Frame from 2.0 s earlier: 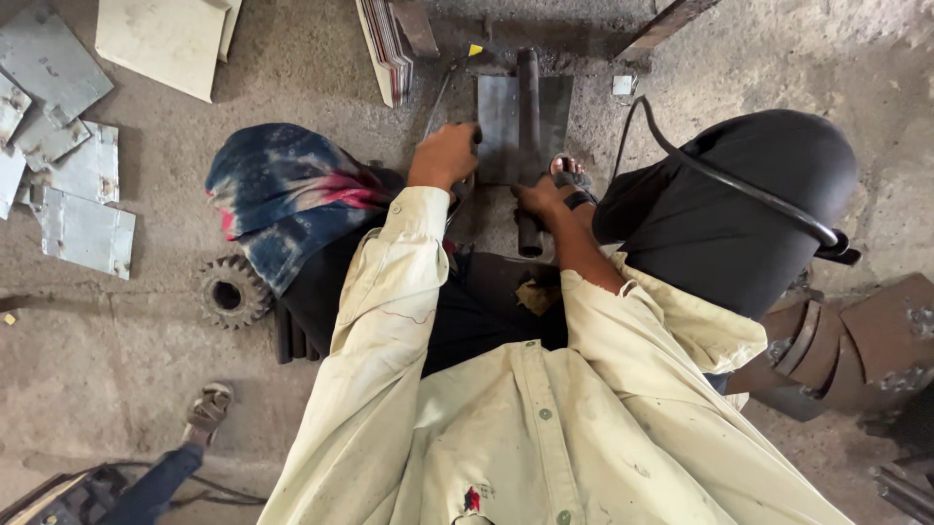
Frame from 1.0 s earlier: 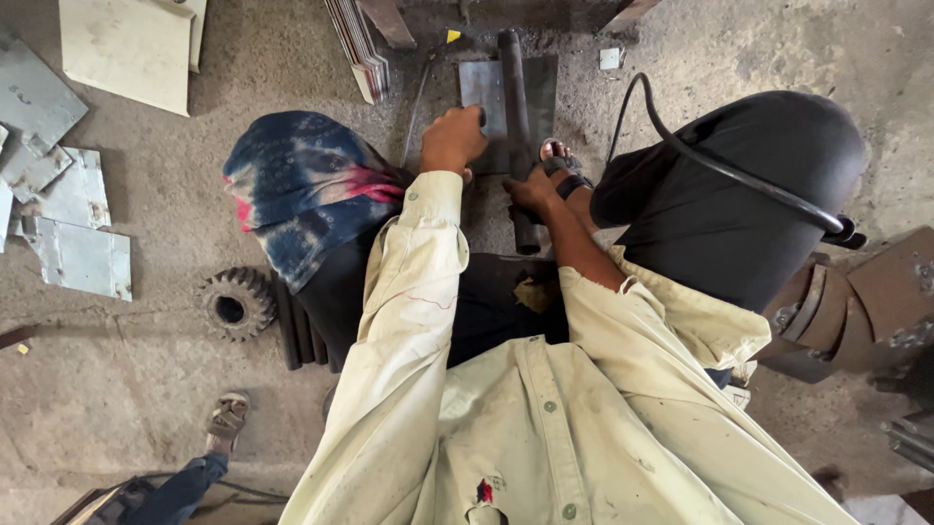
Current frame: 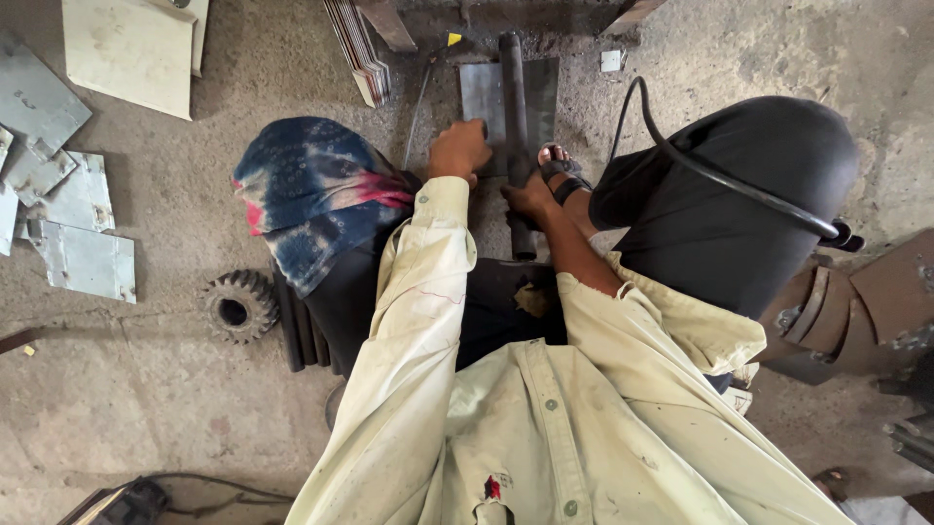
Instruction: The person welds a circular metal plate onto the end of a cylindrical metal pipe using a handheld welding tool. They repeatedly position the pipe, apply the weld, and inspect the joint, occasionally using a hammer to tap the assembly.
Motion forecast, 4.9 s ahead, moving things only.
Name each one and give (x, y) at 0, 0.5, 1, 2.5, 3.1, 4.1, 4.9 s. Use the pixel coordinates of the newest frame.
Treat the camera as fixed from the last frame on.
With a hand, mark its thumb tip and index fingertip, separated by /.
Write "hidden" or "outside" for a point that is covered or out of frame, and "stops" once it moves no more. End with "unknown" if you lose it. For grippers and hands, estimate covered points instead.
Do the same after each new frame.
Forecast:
left hand: (480, 149)/(478, 138) (532, 162)/(505, 170) (532, 158)/(504, 170) (531, 152)/(517, 160) (533, 164)/(521, 164) (543, 162)/(518, 168) (475, 70)/(449, 60)
right hand: (501, 189)/(524, 173) (510, 188)/(534, 167) (514, 175)/(523, 180) (521, 160)/(518, 163) (518, 181)/(525, 171) (531, 186)/(529, 185) (504, 164)/(509, 168)

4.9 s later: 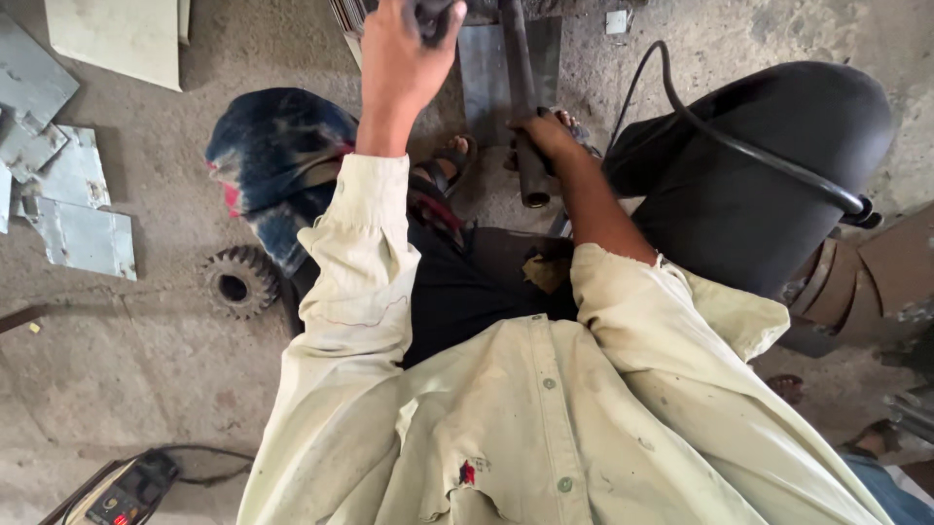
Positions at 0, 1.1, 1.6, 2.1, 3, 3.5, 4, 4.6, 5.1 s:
metal pipe with attached steel plate: (521, 85) (549, 106) (542, 107) (536, 98) (535, 111) stops
right hand: (509, 124)/(515, 128) (540, 136)/(540, 139) (529, 133)/(528, 142) (529, 128)/(527, 131) (524, 143)/(524, 149) (523, 135)/(528, 141) stops

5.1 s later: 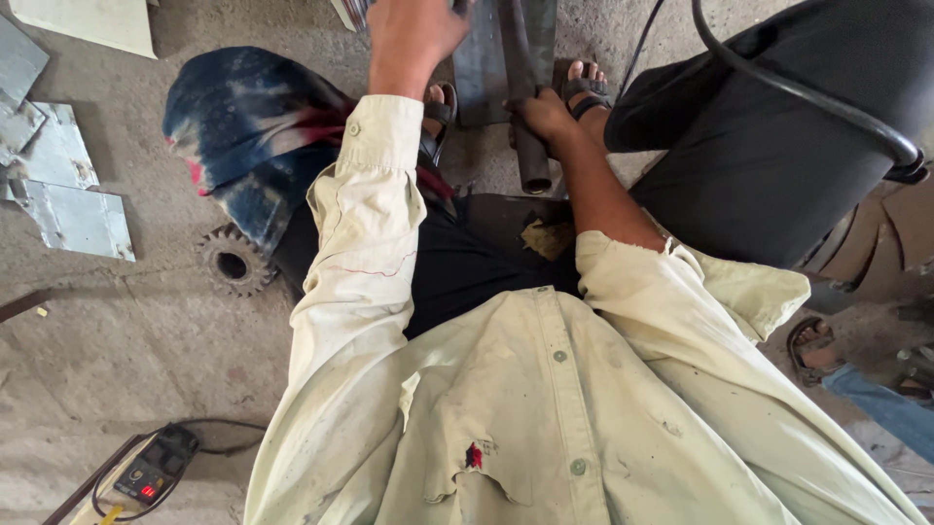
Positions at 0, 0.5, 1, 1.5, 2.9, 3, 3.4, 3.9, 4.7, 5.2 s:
metal pipe with attached steel plate: (520, 70) (524, 72) (500, 56) (506, 50) hidden hidden hidden hidden hidden hidden
left hand: (465, 9)/outside (462, 7)/outside (502, 82)/(479, 88) (524, 124)/(500, 99) unknown
right hand: (505, 102)/(514, 103) (510, 98)/(520, 104) (521, 82)/(516, 99) (539, 42)/(526, 59) unknown

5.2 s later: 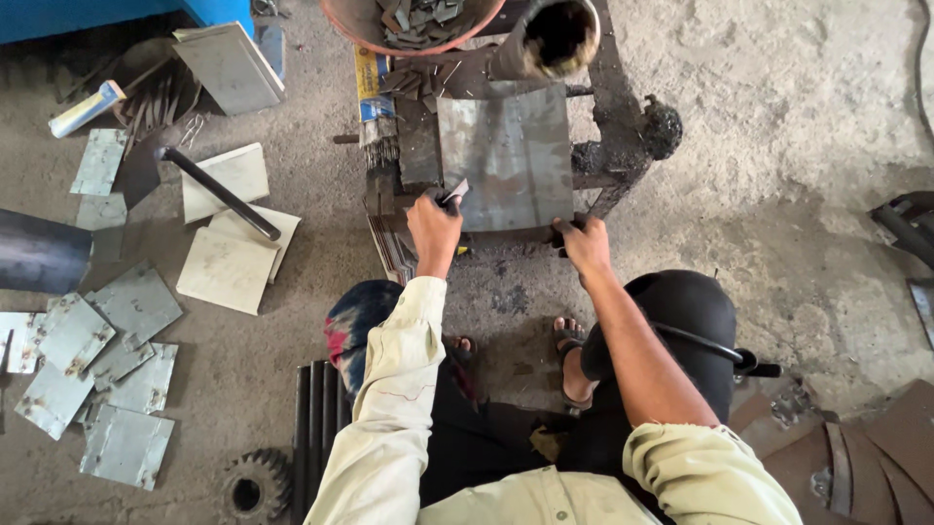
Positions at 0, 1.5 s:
left hand: (456, 197)/(448, 199) (493, 185)/(490, 180)
right hand: (557, 219)/(553, 228) (766, 328)/(749, 327)

